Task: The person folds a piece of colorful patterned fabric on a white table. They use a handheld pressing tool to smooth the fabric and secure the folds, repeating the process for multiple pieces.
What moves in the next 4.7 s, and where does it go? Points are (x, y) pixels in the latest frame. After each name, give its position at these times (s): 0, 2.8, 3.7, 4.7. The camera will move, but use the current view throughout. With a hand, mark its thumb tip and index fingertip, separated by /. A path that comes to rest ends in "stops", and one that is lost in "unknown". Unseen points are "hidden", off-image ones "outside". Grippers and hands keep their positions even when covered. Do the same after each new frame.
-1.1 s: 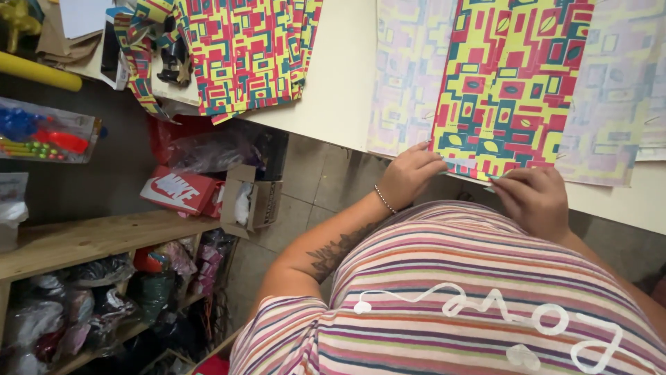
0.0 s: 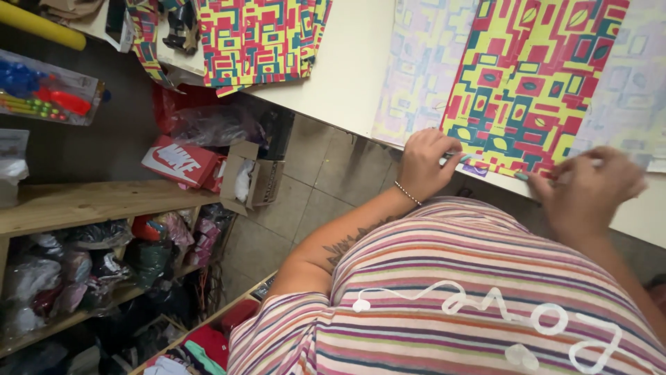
folded red, yellow and teal patterned sheet: (531, 83) (515, 64) (483, 60) (499, 82)
black stapler-like pressing tool: hidden (610, 191) (547, 142) (556, 142)
left hand: (464, 151)/(459, 151) (479, 156)/(485, 153) (499, 144)/(486, 153) (485, 140)/(492, 132)
right hand: (528, 170)/(553, 171) (594, 211)/(623, 188) (575, 134)/(580, 113) (544, 158)/(568, 139)

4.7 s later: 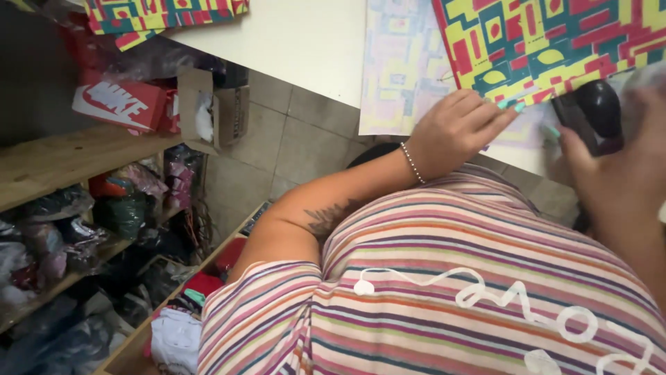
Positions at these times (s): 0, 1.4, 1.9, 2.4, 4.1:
folded red, yellow and teal patterned sheet: (536, 33) hidden hidden (536, 8) outside
black stapler-like pressing tool: (593, 117) (580, 122) (522, 110) (581, 155) outside
right hand: (572, 136)/(611, 114) (591, 139)/(600, 116) (530, 130)/(545, 105) (573, 158)/(596, 150) (602, 22)/outside

